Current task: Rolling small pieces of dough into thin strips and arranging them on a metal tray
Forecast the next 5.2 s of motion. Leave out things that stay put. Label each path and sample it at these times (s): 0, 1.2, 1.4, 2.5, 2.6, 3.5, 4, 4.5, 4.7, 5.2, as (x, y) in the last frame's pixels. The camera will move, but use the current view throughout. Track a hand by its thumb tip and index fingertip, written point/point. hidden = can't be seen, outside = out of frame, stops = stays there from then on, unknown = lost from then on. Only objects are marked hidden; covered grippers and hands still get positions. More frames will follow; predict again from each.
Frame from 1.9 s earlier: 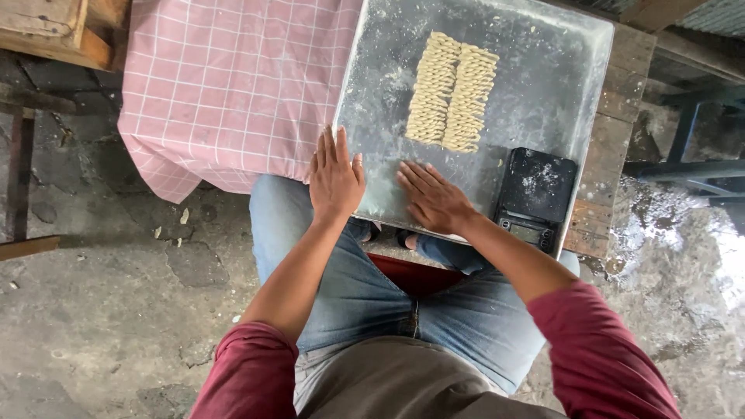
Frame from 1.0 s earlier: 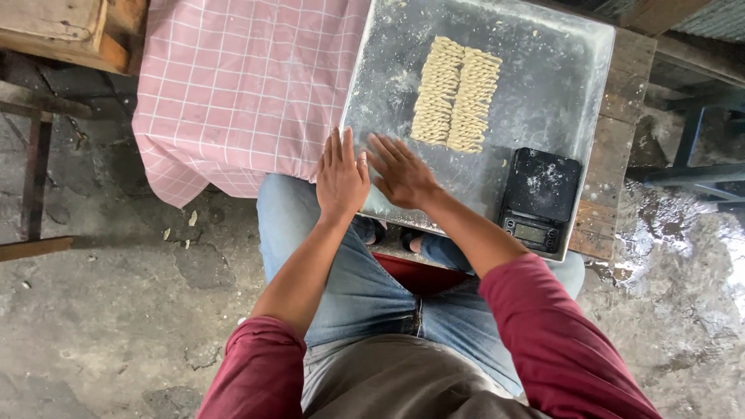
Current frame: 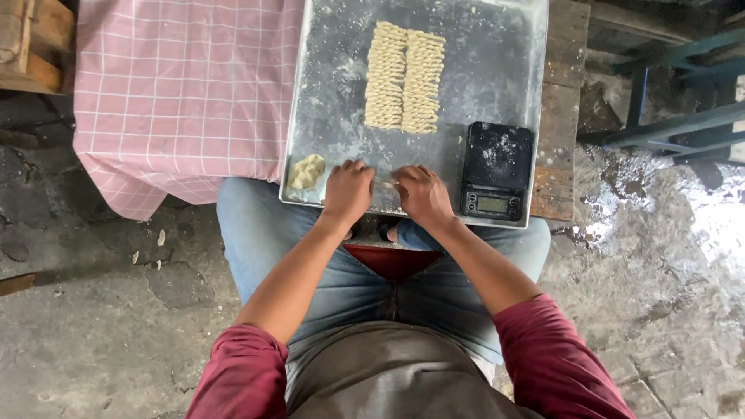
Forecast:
thin dough strip: (388, 183) (381, 175) (380, 173) hidden hidden hidden hidden (387, 159) stops
left hand: (372, 179)/(368, 183) (373, 183)/(375, 156) (374, 190)/(374, 164) (377, 185)/(378, 160) (378, 177)/(379, 152) (378, 182)/(376, 155) (377, 180)/(377, 153) (380, 180)/(377, 156) (380, 188)/(377, 164) (380, 190)/(376, 164)
right hand: (393, 184)/(394, 184) (390, 190)/(385, 159) (396, 203)/(388, 173) (385, 190)/(386, 159) (385, 181)/(386, 150) (380, 183)/(381, 154) (382, 178)/(390, 151) (390, 181)/(398, 155) (393, 190)/(401, 162) (396, 184)/(403, 158)

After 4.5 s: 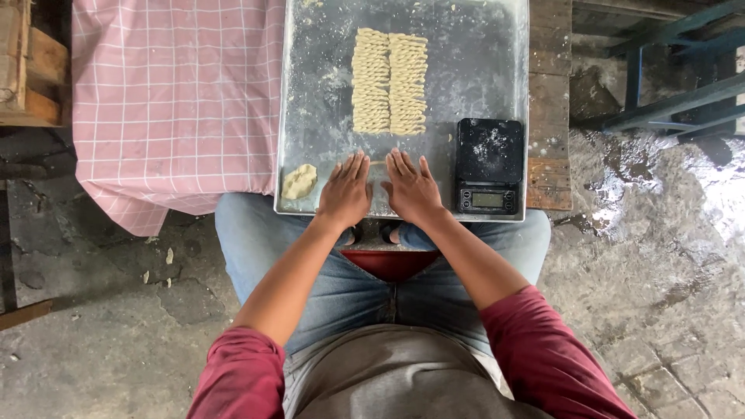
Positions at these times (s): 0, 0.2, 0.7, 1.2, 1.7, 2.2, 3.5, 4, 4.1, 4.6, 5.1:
left hand: (372, 185)/(367, 161) (372, 193)/(368, 169) (373, 194)/(367, 169) (372, 193)/(367, 168) (360, 171)/(360, 156) (334, 165)/(330, 146) (377, 185)/(366, 167) (382, 186)/(373, 164) (382, 189)/(375, 166) (380, 195)/(372, 171) (373, 195)/(365, 172)
right hand: (382, 185)/(388, 158) (387, 193)/(392, 164) (388, 188)/(393, 161) (406, 169)/(402, 159) (406, 160)/(401, 158) (386, 182)/(385, 178) (377, 187)/(373, 159) (380, 185)/(378, 159) (384, 189)/(381, 162) (393, 194)/(387, 168) (397, 196)/(392, 170)

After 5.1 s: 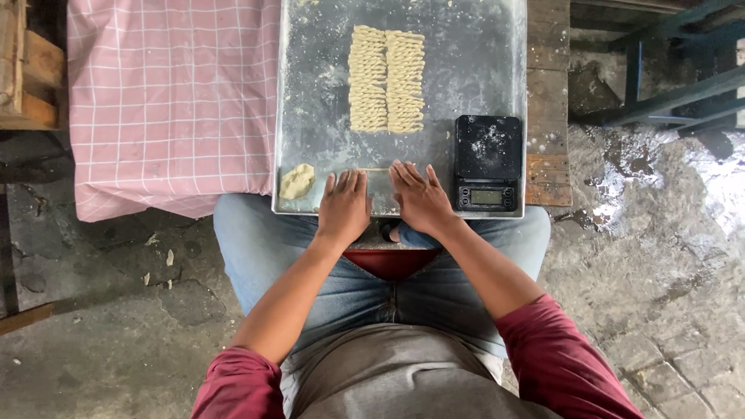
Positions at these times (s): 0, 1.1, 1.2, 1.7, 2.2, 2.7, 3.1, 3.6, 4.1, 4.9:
thin dough strip: (375, 170) (384, 169) (386, 171) (386, 171) (385, 170) (384, 173) (386, 179) (380, 180) (379, 185) (379, 193)
left hand: (372, 193)/(364, 171) (374, 196)/(365, 173) (371, 196)/(366, 173) (361, 182)/(354, 177) (366, 186)/(370, 189) (374, 172)/(375, 166) (382, 174)/(383, 171) (371, 174)/(370, 176) (363, 184)/(365, 177) (363, 194)/(363, 188)
right hand: (397, 194)/(391, 168) (407, 186)/(403, 162) (410, 189)/(405, 165) (415, 169)/(412, 168) (400, 190)/(391, 184) (384, 188)/(382, 186) (387, 189)/(390, 191) (396, 191)/(393, 191) (391, 189)/(389, 185) (389, 195)/(386, 187)

